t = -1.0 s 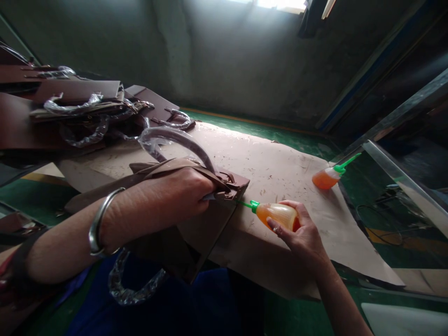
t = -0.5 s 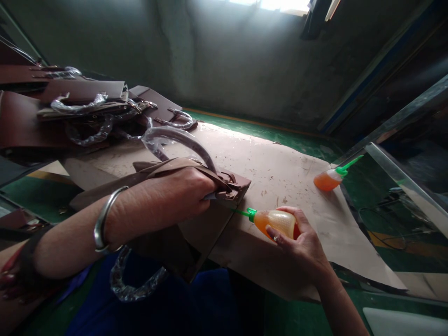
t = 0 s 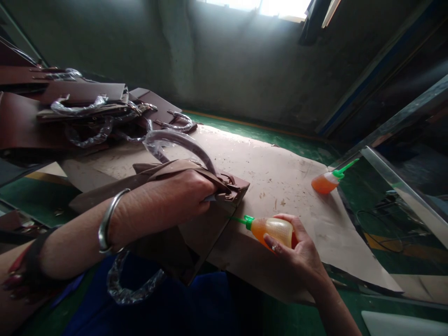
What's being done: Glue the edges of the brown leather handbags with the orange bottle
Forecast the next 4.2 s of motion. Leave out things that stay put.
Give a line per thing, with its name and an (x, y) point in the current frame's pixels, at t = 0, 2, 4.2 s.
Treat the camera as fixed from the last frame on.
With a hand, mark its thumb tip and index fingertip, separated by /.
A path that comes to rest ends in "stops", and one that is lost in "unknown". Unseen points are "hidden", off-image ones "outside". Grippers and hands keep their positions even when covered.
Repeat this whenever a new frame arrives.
orange glue bottle with green nozzle: (272, 232) (247, 277) (256, 271)
left hand: (208, 194)/(218, 191) (209, 196)/(203, 194) (206, 194)/(211, 198)
right hand: (266, 233)/(276, 219) (238, 293)/(247, 261) (249, 270)/(259, 255)

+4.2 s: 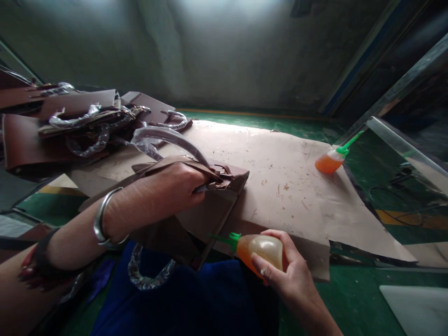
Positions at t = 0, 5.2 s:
brown leather handbag: (186, 213) (178, 201)
orange glue bottle with green nozzle: (260, 253) (281, 194)
left hand: (203, 185)/(209, 188) (219, 167)/(221, 160)
right hand: (253, 253)/(263, 239) (223, 158)/(218, 156)

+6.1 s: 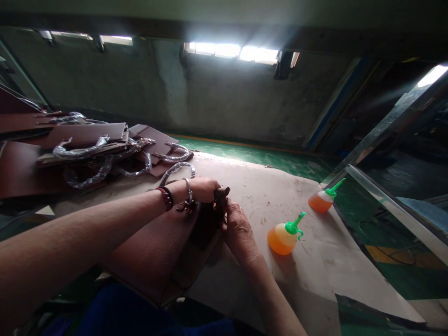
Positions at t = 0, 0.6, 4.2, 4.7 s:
brown leather handbag: (171, 243) (167, 245) (175, 236) (175, 232)
orange glue bottle with green nozzle: (283, 239) (283, 239) (282, 242) (270, 251)
left hand: (217, 202)/(216, 202) (211, 201)/(216, 203) (220, 191)/(220, 190) (221, 191)/(222, 191)
right hand: (227, 218)/(223, 199) (217, 236)/(215, 230) (271, 241)/(287, 232) (275, 253)/(269, 234)

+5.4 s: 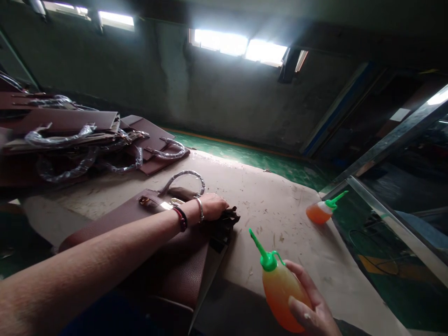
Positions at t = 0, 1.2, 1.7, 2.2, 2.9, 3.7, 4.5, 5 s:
brown leather handbag: (161, 254) (171, 248) (171, 249) (170, 249) (170, 250) (169, 251) (161, 249) (178, 218)
orange glue bottle with green nozzle: (286, 296) (273, 262) (271, 266) (271, 264) (267, 273) (263, 296) (266, 310) (268, 291)
left hand: (221, 213)/(222, 216) (225, 210)/(219, 210) (226, 209)/(219, 211) (224, 208)/(220, 211) (222, 208)/(220, 212) (222, 209)/(221, 211) (218, 201)/(215, 203) (221, 182)/(225, 184)
right hand: (293, 293)/(283, 266) (268, 264)/(271, 248) (267, 267)/(267, 250) (266, 268)/(268, 251) (264, 275)/(263, 257) (262, 308)/(257, 279) (260, 319)/(260, 285) (260, 299)/(266, 270)

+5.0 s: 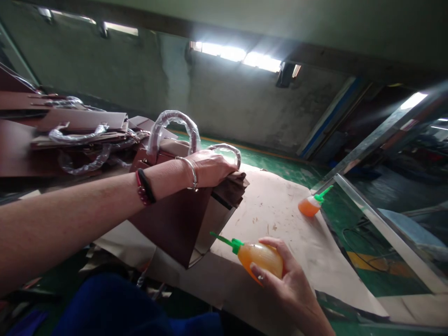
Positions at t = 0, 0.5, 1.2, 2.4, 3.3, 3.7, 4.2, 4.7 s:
brown leather handbag: (188, 203) (193, 196) (191, 198) (190, 199) (187, 200) (186, 202) (181, 205) (179, 206)
orange glue bottle with green nozzle: (260, 260) (261, 256) (272, 242) (252, 253) (249, 258) (243, 260) (244, 265) (241, 268)
left hand: (223, 174)/(226, 177) (224, 170)/(227, 171) (225, 172)/(228, 172) (225, 172)/(227, 172) (221, 175)/(226, 173) (218, 177)/(222, 176) (216, 187)/(218, 186) (215, 194)/(216, 192)
right hand: (254, 264)/(260, 247) (254, 258)/(262, 242) (264, 243)/(277, 226) (247, 253)/(253, 239) (244, 257)/(251, 241) (239, 261)/(244, 247) (239, 264)/(245, 249) (237, 270)/(240, 253)

